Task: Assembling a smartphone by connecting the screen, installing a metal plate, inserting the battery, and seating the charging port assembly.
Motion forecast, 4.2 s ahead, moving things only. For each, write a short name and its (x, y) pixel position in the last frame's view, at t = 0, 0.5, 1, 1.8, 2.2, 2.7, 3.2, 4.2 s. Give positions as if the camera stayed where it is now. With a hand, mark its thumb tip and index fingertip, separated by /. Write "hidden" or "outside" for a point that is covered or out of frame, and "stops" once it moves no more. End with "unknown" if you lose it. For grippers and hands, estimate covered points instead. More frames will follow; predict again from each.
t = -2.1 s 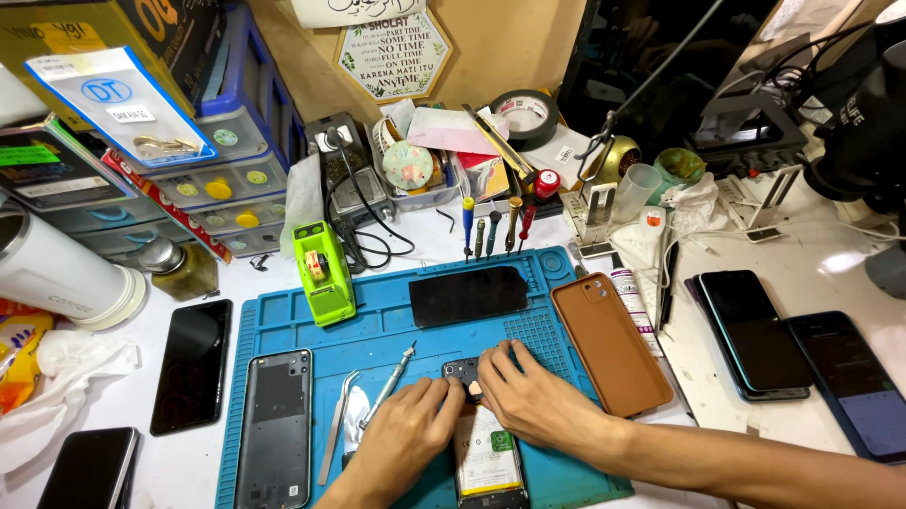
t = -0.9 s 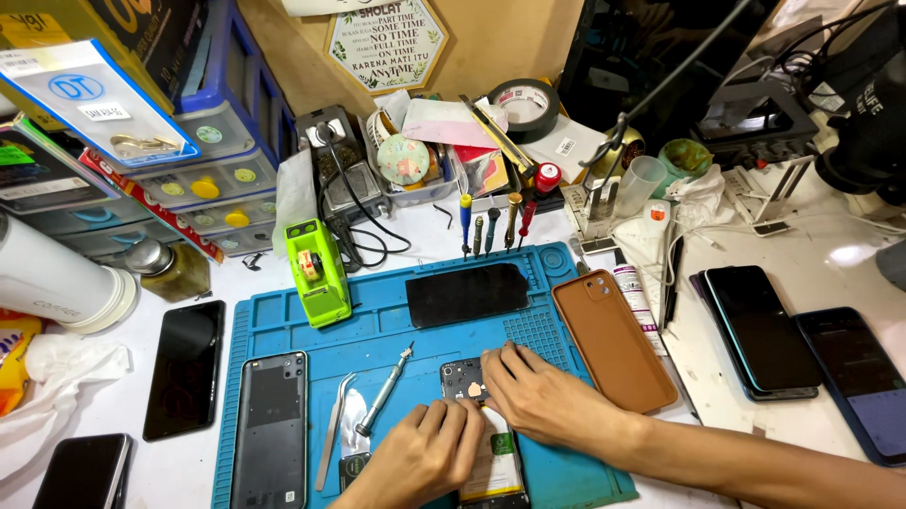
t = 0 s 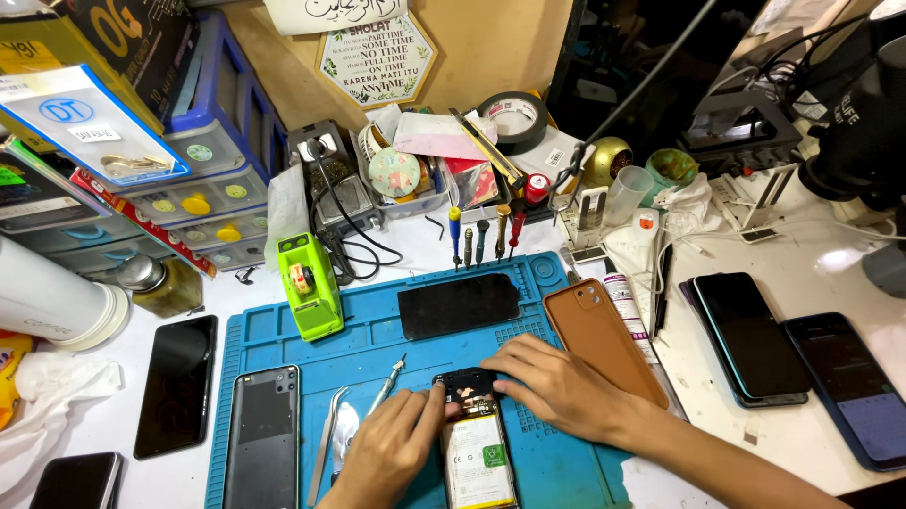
opened smartphone chassis: (474, 443) (473, 441) (472, 443) (478, 436) (481, 413) stops
black motherboard cover plate: (466, 385) (400, 378) (401, 422) (401, 408) stops
phone battery with yellow edges: (477, 460) (476, 459) (474, 462) (482, 460) (486, 435) stops
left hand: (454, 413)/(445, 386) (378, 391)/(383, 421) (404, 435)/(376, 469) (455, 428)/(446, 437) (457, 399)/(444, 406) (453, 394)/(441, 402) (449, 394)/(437, 400) (449, 400)/(441, 406)
right hand: (496, 386)/(482, 367) (497, 466)/(476, 365) (498, 487)/(474, 371) (501, 452)/(485, 360) (510, 379)/(493, 369) (510, 397)/(494, 363) (522, 433)/(493, 349) (531, 472)/(499, 348)

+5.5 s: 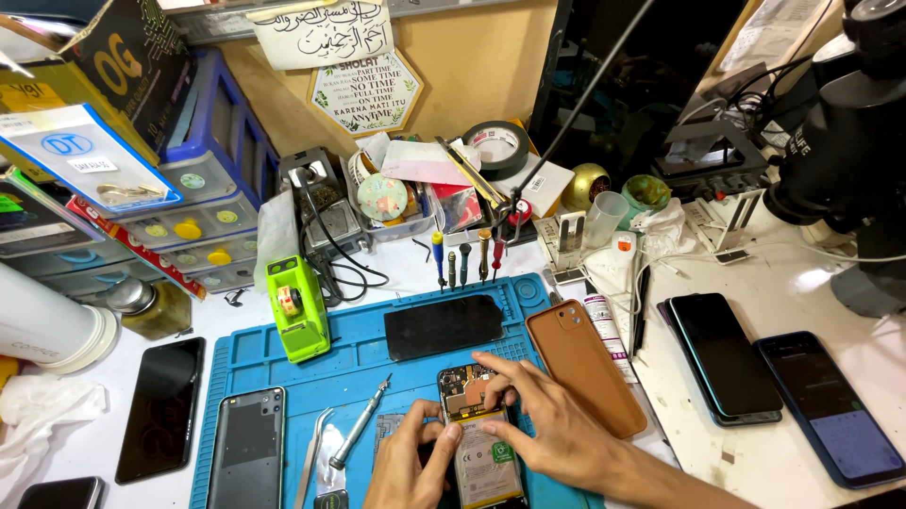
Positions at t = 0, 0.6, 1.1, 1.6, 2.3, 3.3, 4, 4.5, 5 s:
opened smartphone chassis: (480, 437) (481, 437) (482, 436) (481, 439) (468, 428) (457, 418) (465, 424) (474, 429) (475, 429)
phone battery with yellow edges: (484, 460) (485, 459) (486, 460) (487, 463) (473, 448) (463, 435) (471, 439) (480, 447) (481, 447)
left hand: (455, 419)/(450, 425) (458, 419)/(453, 424) (460, 423)/(453, 424) (461, 420)/(455, 425) (441, 412)/(435, 419) (427, 407)/(422, 410) (436, 408)/(428, 412) (465, 429)/(449, 429) (466, 431)/(449, 432)
right hand: (484, 428)/(476, 355) (481, 426)/(476, 333) (481, 426)/(472, 338) (489, 434)/(478, 354) (492, 404)/(486, 358) (471, 465)/(461, 408) (480, 424)/(465, 420) (483, 436)/(486, 375) (491, 437)/(486, 393)

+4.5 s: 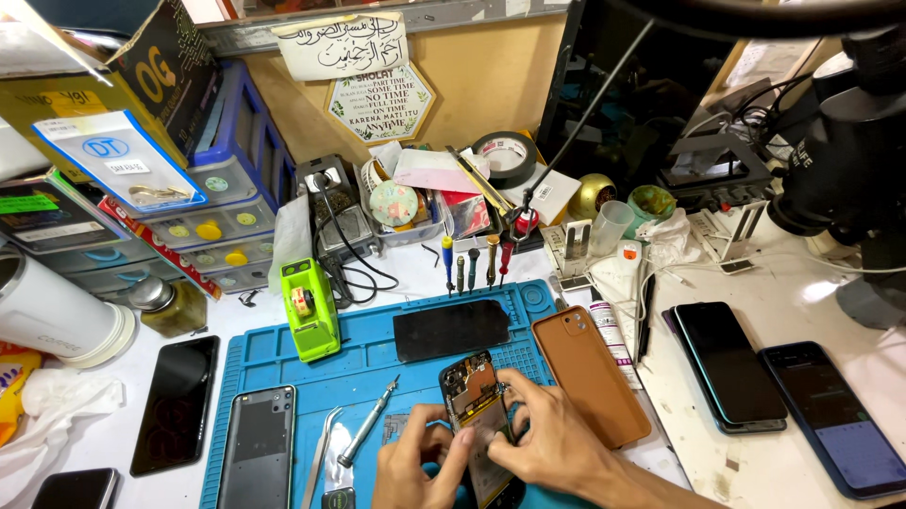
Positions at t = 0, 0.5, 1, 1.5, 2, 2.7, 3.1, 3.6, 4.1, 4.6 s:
left hand: (472, 430)/(456, 430) (473, 432)/(455, 432) (454, 418)/(444, 420) (451, 414)/(442, 417) (452, 412)/(445, 417) (455, 413)/(450, 415) (459, 415)/(455, 409) (514, 465)/(485, 461) (510, 456)/(504, 464) (519, 474)/(506, 464)
right hand: (489, 437)/(492, 378) (497, 438)/(493, 395) (510, 449)/(481, 417) (503, 448)/(491, 428) (498, 447)/(503, 436) (518, 435)/(514, 447) (516, 440)/(518, 450) (504, 438)/(500, 436) (502, 437)/(502, 441) (529, 462)/(503, 441)

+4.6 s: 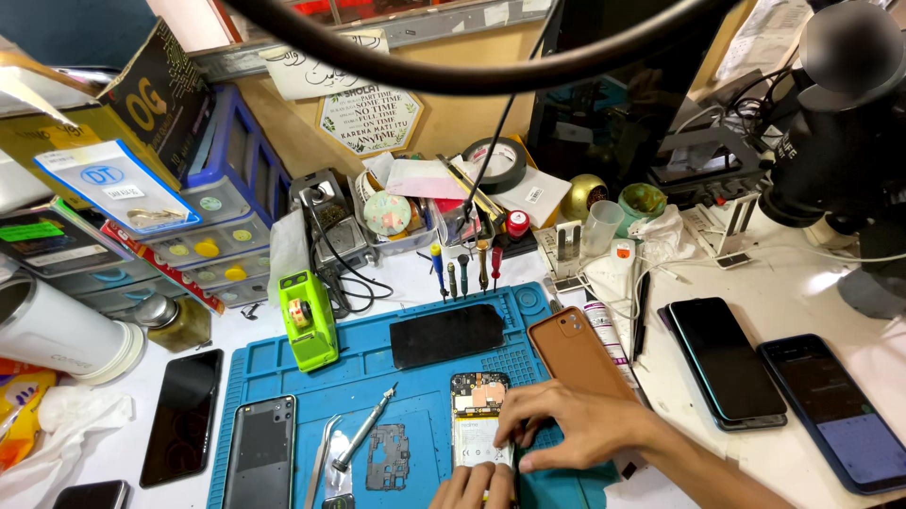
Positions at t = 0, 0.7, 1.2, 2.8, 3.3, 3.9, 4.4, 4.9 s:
opened smartphone chassis: (484, 440) (485, 437) (484, 439) (491, 415) (480, 434) (463, 466) (480, 436) (483, 435)
phone battery with yellow edges: (481, 448) (482, 446) (482, 446) (492, 432) (482, 449) (463, 476) (479, 440) (482, 431)
left hand: (519, 478)/(506, 468) (512, 465)/(514, 475) (506, 470)/(515, 477) outside outside outside (519, 451)/(499, 461) (510, 447)/(498, 458)
right hand: (519, 466)/(494, 446) (505, 444)/(507, 450) (502, 442)/(503, 450) (520, 443)/(517, 444) unknown

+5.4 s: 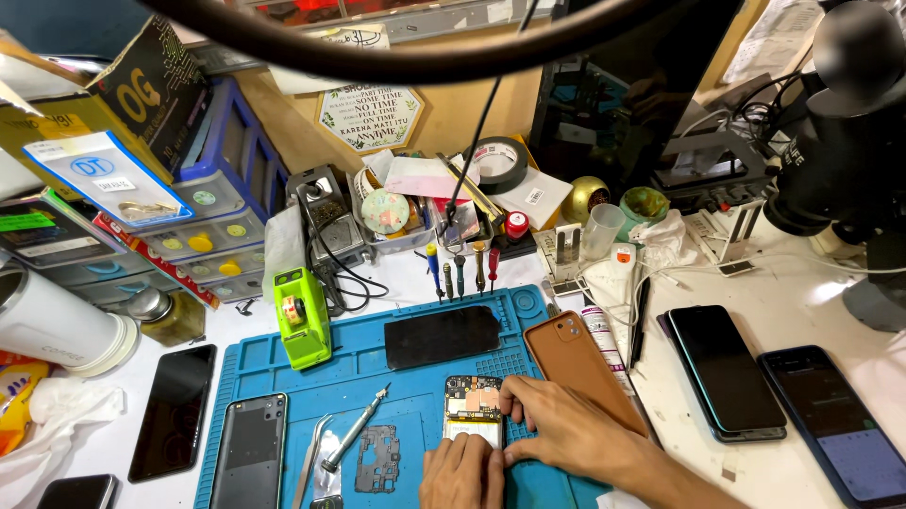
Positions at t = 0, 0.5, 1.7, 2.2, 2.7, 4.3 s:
phone battery with yellow edges: (473, 433) (473, 432) (472, 432) (473, 432) (476, 434) (441, 453)
left hand: (499, 450)/(487, 467) (497, 448)/(487, 469) (494, 450)/(487, 474) (489, 449)/(483, 475) (481, 452)/(481, 468) (419, 454)/(410, 455)
right hand: (504, 464)/(507, 417) (504, 462)/(509, 416) (505, 464)/(510, 415) (509, 462)/(513, 419) (508, 464)/(515, 420) (487, 470)/(474, 381)

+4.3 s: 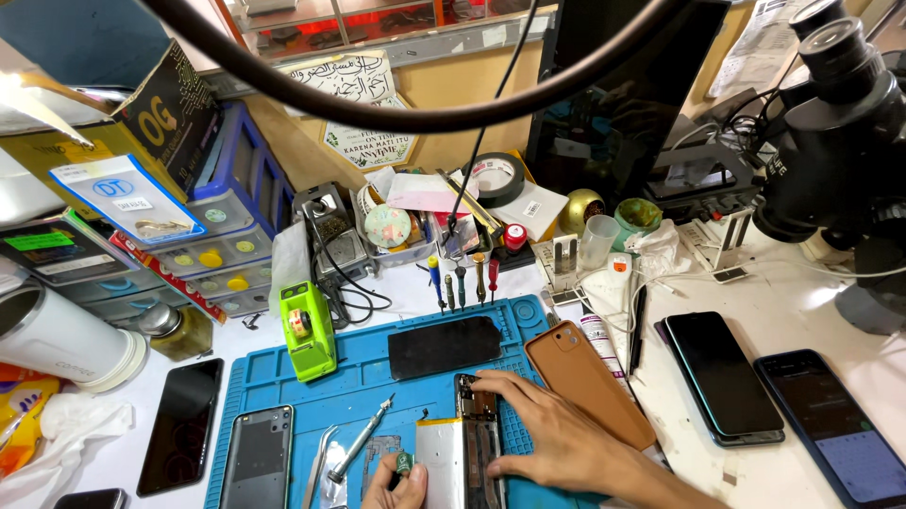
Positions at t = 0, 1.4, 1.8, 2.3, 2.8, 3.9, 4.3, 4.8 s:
opened smartphone chassis: (481, 443) (492, 398) (494, 394) (482, 407) (465, 424) (463, 423) (463, 423) (472, 421)
phone battery with yellow edges: (442, 464) (441, 468) (442, 431) (431, 433) (419, 409) stops
left hand: (420, 465)/(411, 467) (411, 456)/(411, 481) (419, 423)/(415, 448) (439, 418)/(418, 428) (439, 413)/(436, 420) (430, 413)/(434, 426) (442, 413)/(440, 425) (447, 418)/(454, 420)
right hand: (486, 476)/(472, 389) (507, 389)/(501, 364) (514, 385)/(512, 348) (499, 397)/(486, 362) (486, 419)/(473, 381) (485, 423)/(467, 389) (487, 420)/(466, 399) (490, 416)/(467, 403)

